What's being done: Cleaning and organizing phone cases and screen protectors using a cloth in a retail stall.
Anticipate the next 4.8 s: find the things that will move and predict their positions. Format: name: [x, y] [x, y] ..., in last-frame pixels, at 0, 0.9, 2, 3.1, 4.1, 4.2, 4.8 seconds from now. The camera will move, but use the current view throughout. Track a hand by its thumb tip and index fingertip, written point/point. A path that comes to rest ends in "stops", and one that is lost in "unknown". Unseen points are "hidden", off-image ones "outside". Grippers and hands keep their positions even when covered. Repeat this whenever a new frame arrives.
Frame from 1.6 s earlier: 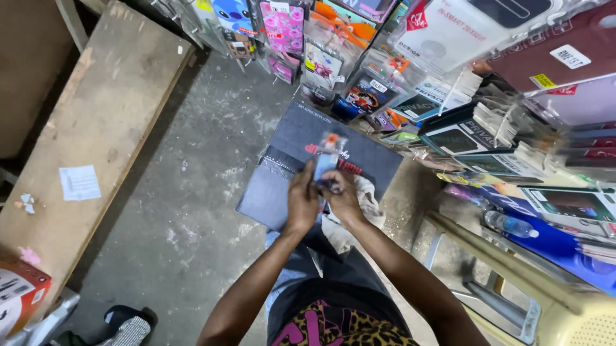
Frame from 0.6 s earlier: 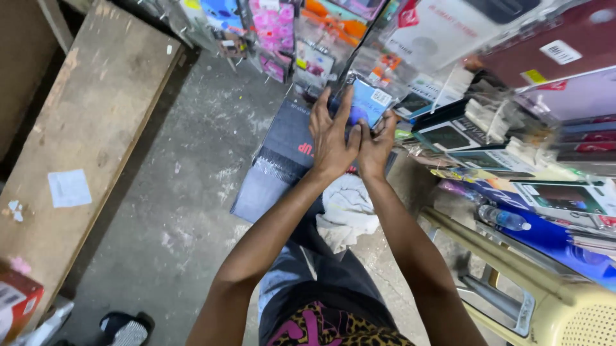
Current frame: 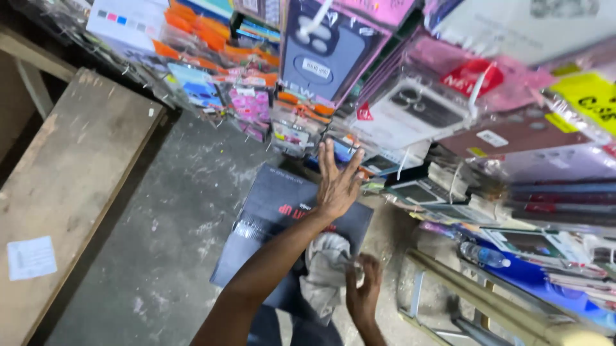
white cloth: [327, 271] [329, 261] [288, 258] [268, 254] stops
stack of packaged cases and screen protectors: [294, 133] [294, 133] [315, 126] [302, 132] [295, 137] [292, 141] [289, 154]
left hand: [360, 173]/[361, 150] [316, 188]/[313, 159] [307, 133]/[300, 89] [293, 128]/[295, 94] [288, 132]/[287, 93] [286, 134]/[286, 92] [284, 143]/[292, 94]
right hand: [348, 269]/[354, 258] [319, 276]/[325, 251] [270, 276]/[275, 250] [297, 165]/[306, 138] [290, 150]/[318, 127] [285, 152]/[314, 126] [273, 161]/[309, 127]

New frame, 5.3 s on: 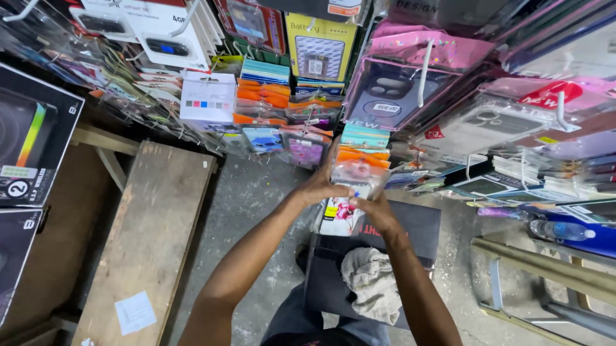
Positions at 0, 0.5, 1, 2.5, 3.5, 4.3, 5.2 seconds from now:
white cloth: [372, 283] [372, 283] [372, 283] [372, 283] [372, 283] [372, 283] [421, 331]
stack of packaged cases and screen protectors: [348, 192] [351, 216] [350, 221] [321, 310] [329, 316] [348, 267] [358, 281]
teal and white screen protector pack: hidden hidden hidden [357, 136] [364, 183] [373, 241] hidden
left hand: [359, 192]/[346, 136] [361, 205]/[338, 155] [359, 214]/[332, 161] [295, 302]/[297, 305] [301, 303]/[307, 307] [344, 250]/[345, 255] [360, 271]/[336, 247]
right hand: [346, 201]/[351, 182] [348, 217]/[361, 198] [340, 227]/[355, 202] [355, 146]/[385, 128] [375, 200]/[377, 205] [372, 258]/[367, 255] [379, 341]/[395, 305]

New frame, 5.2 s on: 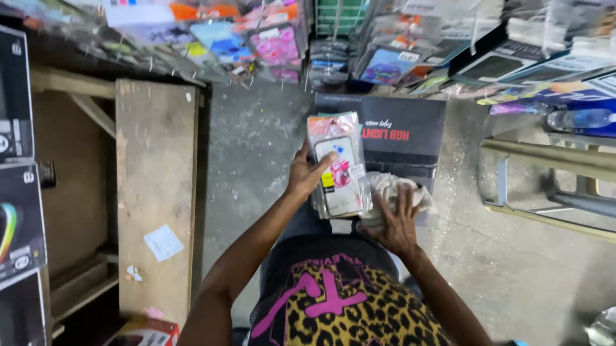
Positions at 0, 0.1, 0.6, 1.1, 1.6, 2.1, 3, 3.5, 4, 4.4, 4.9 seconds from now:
white cloth: [397, 197] [397, 198] [412, 187] [330, 203] [338, 166] [371, 194] [440, 179] [495, 214] [410, 198] [359, 201] [367, 203]
stack of packaged cases and screen protectors: [339, 168] [338, 169] [344, 173] [314, 167] stops
white phone case with pink flower: hidden hidden [333, 179] [342, 197] [351, 217] [342, 227] [398, 192] [391, 155] stops
pastel glitter phone case pack: hidden hidden hidden hidden hidden [317, 171] [317, 171] [317, 171] [308, 162] [309, 164] [317, 164]
left hand: [339, 155]/[315, 138] [338, 157]/[309, 137] [329, 160]/[314, 144] [312, 171]/[346, 165] [344, 169]/[359, 172] [346, 152]/[347, 158] [412, 182]/[395, 141] [386, 157]/[383, 119] [330, 171]/[298, 135] [337, 173]/[302, 137] [330, 166]/[292, 137]
right hand: [364, 224]/[379, 190] [374, 223]/[374, 196] [418, 197]/[424, 178] [329, 217]/[323, 184] [339, 172]/[341, 148] [352, 196]/[370, 168] [416, 167]/[441, 149] [481, 199]/[503, 193] [408, 178]/[426, 158] [366, 183]/[381, 161] [370, 184]/[383, 166]

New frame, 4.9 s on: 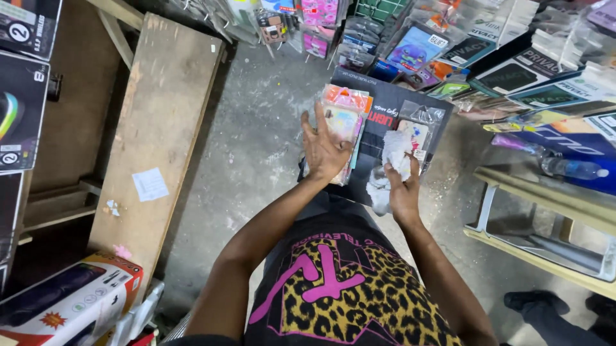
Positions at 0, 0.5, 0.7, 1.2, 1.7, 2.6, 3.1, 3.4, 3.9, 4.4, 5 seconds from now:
white cloth: [393, 165] [391, 166] [395, 163] [363, 108] [394, 134] [445, 173] [473, 201] [461, 171] [341, 145] [379, 149] [422, 99]
pastel glitter phone case pack: [340, 130] [338, 127] [322, 114] [340, 177] [366, 147] [412, 165] [422, 136] stops
pink floral phone case pack: hidden hidden [338, 133] [338, 133] [338, 133] [338, 133] [338, 133] [347, 128] [369, 104] [366, 113] [353, 143]
left hand: [345, 143]/[317, 102] [348, 150]/[326, 105] [339, 142]/[311, 100] [334, 151]/[340, 140] [359, 137]/[341, 110] [383, 177]/[386, 143] [380, 156]/[386, 115] [348, 156]/[335, 108] [329, 162]/[338, 158] [374, 158]/[368, 115] [346, 160]/[337, 128]
right hand: [384, 165]/[400, 151] [383, 166]/[399, 152] [381, 171]/[398, 155] [365, 120]/[378, 91] [364, 153]/[386, 134] [452, 165]/[450, 167] [480, 193]/[474, 205] [467, 171]/[470, 170] [326, 179]/[327, 149] [386, 129]/[374, 119] [394, 139]/[417, 117]

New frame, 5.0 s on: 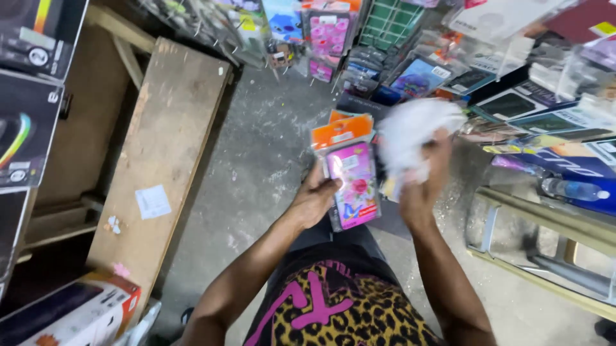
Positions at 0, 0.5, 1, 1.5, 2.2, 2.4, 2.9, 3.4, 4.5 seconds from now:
white cloth: [414, 135] [395, 154] [435, 245] [444, 197] [338, 137] [346, 147] [392, 143] [417, 136] [454, 196]
pink floral phone case pack: [350, 178] [378, 155] [423, 163] [405, 164] [405, 164] [405, 164] [405, 164] hidden hidden
white and green floral phone case pack: [353, 146] [353, 146] [353, 146] [337, 154] [325, 211] [315, 196] [353, 179] [390, 171] [412, 163]
teal matte screen protector pack: hidden hidden hidden hidden [321, 154] [321, 154] [321, 154] [321, 154] [342, 140]
left hand: [344, 186]/[336, 155] [363, 153]/[348, 134] [405, 146]/[398, 119] [344, 166]/[327, 124] [324, 175]/[335, 175] [334, 166]/[328, 137] [350, 183]/[341, 158] [389, 180]/[372, 150] [354, 156]/[330, 120]
right hand: [389, 171]/[410, 150] [372, 186]/[375, 159] [433, 257]/[441, 244] [443, 210]/[450, 196] [336, 150]/[333, 133] [346, 156]/[349, 141] [365, 157]/[385, 137] [409, 160]/[412, 154] [455, 209]/[458, 209]

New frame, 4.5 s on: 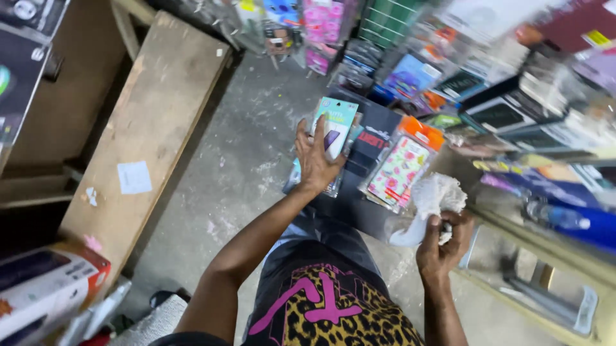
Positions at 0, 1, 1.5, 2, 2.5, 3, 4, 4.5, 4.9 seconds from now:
white cloth: [435, 202] [385, 211] [478, 191] [503, 222] [395, 176] [382, 167] [455, 175] [490, 233] [474, 212]
teal matte screen protector pack: [332, 135] [361, 151] [410, 200] [395, 161] stops
multicolored dark phone accessory pack: hidden [324, 153] [324, 153] [327, 148] [323, 148] [338, 171] [421, 199] [405, 159] [390, 164]
left hand: [343, 154]/[323, 115] [361, 170]/[332, 138] [383, 205]/[394, 181] [346, 164]/[330, 122] [322, 159]/[307, 131] [339, 168]/[325, 133] [426, 230]/[425, 180] [418, 178]/[394, 135] [329, 166]/[314, 124]
right hand: [435, 214]/[438, 215] [381, 194]/[400, 185] [484, 182]/[499, 169] [518, 222]/[524, 222] [398, 182]/[404, 169] [378, 166]/[392, 149] [441, 211]/[474, 188] [502, 249]/[519, 237] [487, 227]/[507, 221]

